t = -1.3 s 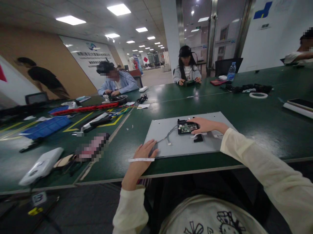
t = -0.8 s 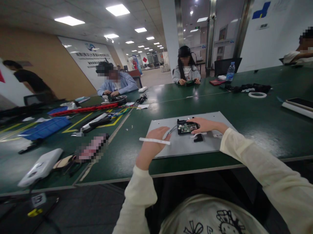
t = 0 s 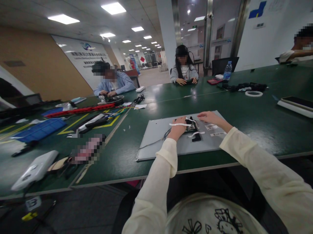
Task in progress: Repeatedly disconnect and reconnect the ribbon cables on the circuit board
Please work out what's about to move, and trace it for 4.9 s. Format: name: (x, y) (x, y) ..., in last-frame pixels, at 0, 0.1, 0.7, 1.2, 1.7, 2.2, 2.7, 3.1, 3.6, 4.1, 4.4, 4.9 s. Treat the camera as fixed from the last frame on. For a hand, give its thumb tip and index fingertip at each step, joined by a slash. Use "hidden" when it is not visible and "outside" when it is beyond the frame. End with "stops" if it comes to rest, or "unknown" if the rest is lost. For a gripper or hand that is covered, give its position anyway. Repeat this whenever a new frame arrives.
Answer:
white tape strip: (193, 122) (193, 122) (194, 122) (193, 117) (190, 115) (192, 120) (190, 117) (192, 120) (193, 121) stops
right hand: (199, 118)/(196, 117) (199, 119)/(197, 119) (195, 121)/(197, 124) (194, 117)/(196, 119) (193, 116)/(194, 117) (195, 121)/(196, 122) (192, 117)/(194, 118) (194, 120)/(195, 122) (197, 124)/(196, 123) (197, 123)/(195, 120) (197, 124)/(196, 121) (198, 126)/(199, 121)

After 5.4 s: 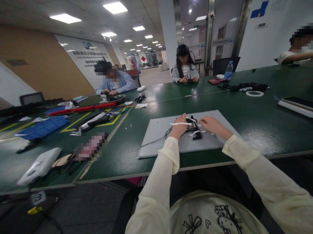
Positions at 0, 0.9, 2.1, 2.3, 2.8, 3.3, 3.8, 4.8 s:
circuit board in black bracket with cables: (188, 125) (187, 126) (183, 125) (181, 124) (180, 118) (178, 117) (177, 118) (186, 124)
white tape strip: (181, 124) (183, 123) (185, 132) (185, 132) (183, 134) (184, 134) stops
left hand: (185, 122)/(186, 115) (194, 118)/(196, 114) (194, 128)/(193, 133) (193, 128)/(192, 132) (192, 129)/(191, 132) (192, 129)/(192, 132) (193, 130)/(191, 133) (193, 132)/(191, 133)
right hand: (201, 123)/(200, 124) (197, 126)/(199, 128) (199, 127)/(202, 130) (199, 127)/(201, 130) (198, 126)/(201, 131) (198, 127)/(202, 131) stops

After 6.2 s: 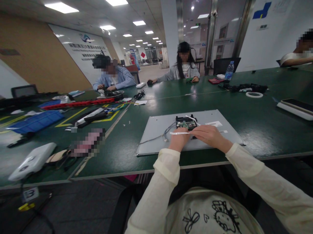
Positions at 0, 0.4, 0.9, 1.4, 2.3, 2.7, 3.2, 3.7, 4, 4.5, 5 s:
flat grey display panel: (190, 139) (190, 139) (190, 139) (190, 139) (190, 139) (190, 139) (190, 139) (190, 139) (190, 139) (195, 129) (212, 121)
circuit board in black bracket with cables: (186, 124) (186, 124) (186, 124) (186, 124) (186, 124) (186, 124) (186, 124) (186, 124) (186, 124) (192, 120) (206, 110)
white tape strip: (180, 133) (199, 120) (176, 119) (169, 127) (171, 126) (168, 129) (170, 131) (172, 130) (170, 130) (203, 105) (203, 105)
left hand: (188, 133)/(186, 135) (169, 132)/(164, 130) (167, 138)/(163, 137) (167, 138)/(169, 133) (167, 138)/(170, 132) (167, 138)/(169, 132) (166, 133)/(167, 126) (169, 129)/(168, 124) (169, 131)/(167, 123) (161, 121)/(159, 116) (162, 124)/(161, 120)
right hand: (195, 135)/(189, 134) (197, 120)/(195, 119) (179, 122)/(177, 122) (174, 125)/(174, 126) (174, 123)/(172, 121) (173, 135)/(172, 136) (170, 141)/(171, 138) (172, 157)/(169, 142) (179, 153)/(172, 146) (177, 144)/(171, 134) (185, 118)/(186, 114)

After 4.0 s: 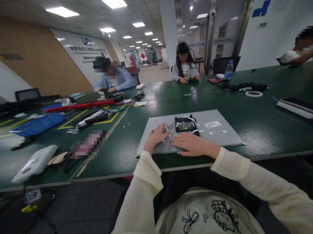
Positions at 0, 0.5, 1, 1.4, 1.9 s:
flat grey display panel: (188, 133) (191, 130) (210, 121) (223, 119) (235, 117)
circuit board in black bracket with cables: (185, 124) (187, 121) (205, 111) (217, 110) (230, 109)
white tape strip: (168, 131) (199, 106) stops
left hand: (169, 131)/(166, 124) (160, 122)/(158, 118) (161, 125)/(160, 121) (161, 127)/(161, 123) (163, 129)/(162, 124)
right hand: (178, 154)/(171, 147) (176, 145)/(170, 135) (184, 119)/(185, 114) (196, 113)/(198, 110) (206, 110)/(209, 108)

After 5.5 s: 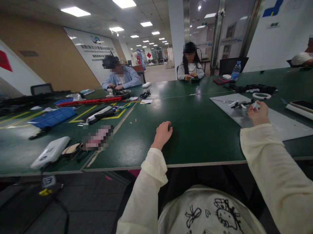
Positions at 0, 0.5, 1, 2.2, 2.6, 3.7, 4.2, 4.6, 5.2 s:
circuit board in black bracket with cables: (244, 106) (242, 105) (234, 100) (196, 113) (196, 114) (195, 116) (197, 114) stops
white tape strip: (228, 102) (228, 99) (214, 93) (176, 109) (177, 112) (177, 120) (180, 116) stops
left hand: (171, 127)/(172, 124) (172, 128)/(173, 126) (172, 128)/(173, 126) (177, 115)/(178, 115) (179, 114)/(180, 117) (180, 116)/(181, 119) (181, 118)/(181, 117) (182, 119)/(181, 120) (181, 118)/(181, 120)
right hand: (257, 103)/(259, 103) (247, 106)/(252, 106) (244, 98)/(241, 100) (201, 108)/(198, 110) (201, 108)/(199, 110) (200, 110)/(197, 112) (203, 108)/(199, 110) stops

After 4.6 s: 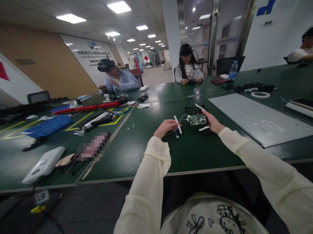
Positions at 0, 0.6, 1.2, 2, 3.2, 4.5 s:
circuit board in black bracket with cables: (196, 118) (196, 118) (191, 122) (186, 125) (183, 123) (183, 122)
white tape strip: (178, 125) (178, 125) (174, 140) stops
white tape strip: (200, 107) (200, 107) (195, 111) (189, 115) stops
left hand: (180, 124)/(180, 124) (180, 123)/(180, 124) (179, 116)/(177, 112) (175, 116)/(175, 117) (172, 115)/(173, 116) (172, 115)/(174, 116)
right hand: (202, 111)/(198, 112) (202, 111)/(198, 112) (197, 115)/(193, 118) (194, 118)/(196, 124) (197, 131)/(199, 132) (196, 133)/(200, 133)

